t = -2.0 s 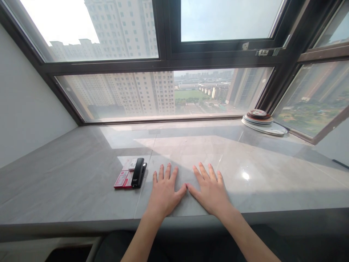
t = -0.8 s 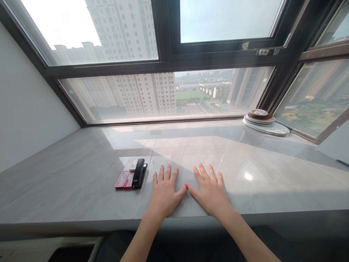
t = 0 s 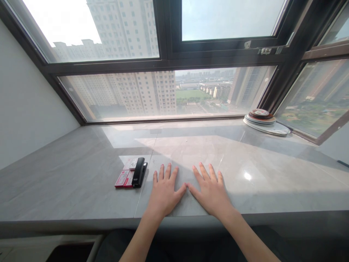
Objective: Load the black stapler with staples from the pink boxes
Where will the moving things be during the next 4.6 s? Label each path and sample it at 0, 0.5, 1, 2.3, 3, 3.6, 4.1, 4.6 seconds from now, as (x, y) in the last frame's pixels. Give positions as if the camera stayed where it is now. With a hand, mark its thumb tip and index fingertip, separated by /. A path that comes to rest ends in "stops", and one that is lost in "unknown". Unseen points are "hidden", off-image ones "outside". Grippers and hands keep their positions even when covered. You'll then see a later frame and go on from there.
black stapler: (140, 172) (140, 172) (140, 172) (145, 172) (178, 165) (191, 167) stops
pink staple box: (129, 179) (129, 179) (129, 179) (129, 179) (129, 179) (129, 179) (129, 179) (155, 187)
left hand: (184, 184)/(179, 167) (184, 184)/(179, 168) (184, 184)/(180, 167) (177, 199)/(185, 192) (183, 189)/(179, 173) (183, 188)/(178, 171) (179, 186)/(174, 170) (149, 193)/(151, 185)

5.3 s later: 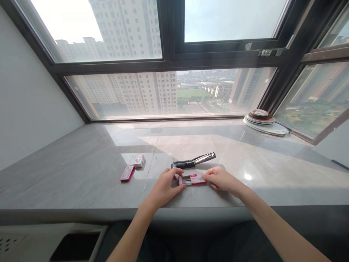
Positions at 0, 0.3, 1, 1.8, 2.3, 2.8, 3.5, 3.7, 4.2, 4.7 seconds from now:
black stapler: (193, 162) (193, 162) (193, 162) (190, 164) (189, 168) (188, 168) (187, 169) (189, 168) (195, 168) (189, 166)
pink staple box: (195, 179) (190, 180) (193, 180) (185, 180) (190, 182) stops
left hand: (184, 185)/(184, 175) (185, 185)/(186, 172) (179, 174)/(182, 174) (180, 172)/(178, 166) (182, 174)/(179, 169) stops
right hand: (202, 177)/(209, 184) (192, 177)/(192, 181) (201, 185)/(199, 177) (182, 182)/(182, 182) (183, 169)/(184, 169) (183, 168)/(183, 169) (183, 170)/(182, 168) (188, 169)/(188, 166) (207, 172)/(206, 177) (191, 162)/(193, 159)

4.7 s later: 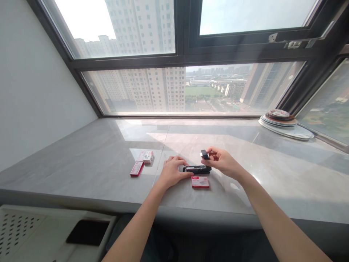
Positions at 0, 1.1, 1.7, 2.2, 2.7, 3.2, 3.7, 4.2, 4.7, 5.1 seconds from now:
black stapler: (200, 167) (210, 173) (205, 174) stops
pink staple box: (200, 183) (189, 180) (199, 182) (200, 186) (200, 186) (200, 186) (200, 186) hidden hidden hidden
pink staple box: (137, 169) (137, 169) (137, 169) (136, 169) (183, 177) (201, 180) (204, 186) stops
pink staple box: (141, 157) (141, 157) (141, 157) (141, 157) (141, 157) (141, 157) (138, 166) (199, 178) stops
left hand: (193, 174)/(189, 168) (192, 190)/(195, 165) (203, 192)/(202, 167) (139, 168)/(130, 163) (185, 185)/(183, 169) (203, 188)/(200, 167) (141, 172)/(141, 160) (200, 189)/(203, 171) (210, 199)/(203, 168) (148, 151)/(147, 152)
right hand: (203, 163)/(205, 159) (211, 167)/(208, 168) (204, 168)/(204, 170) (205, 168)/(206, 168) (205, 168)/(207, 169) (205, 169)/(206, 169) (205, 168)/(206, 168) (205, 169)/(206, 168) (207, 168)/(206, 168) (205, 193)/(210, 171)

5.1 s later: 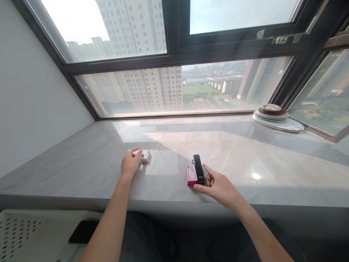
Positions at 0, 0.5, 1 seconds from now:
black stapler: (199, 170) (199, 169) (207, 168)
pink staple box: (191, 173) (192, 175) (201, 174)
small white box: (145, 156) (189, 162) (196, 160)
left hand: (143, 150)/(143, 151) (185, 153)/(188, 160) (199, 162)/(192, 154)
right hand: (197, 186)/(204, 165) (195, 186)/(196, 172) (206, 185)/(204, 178)

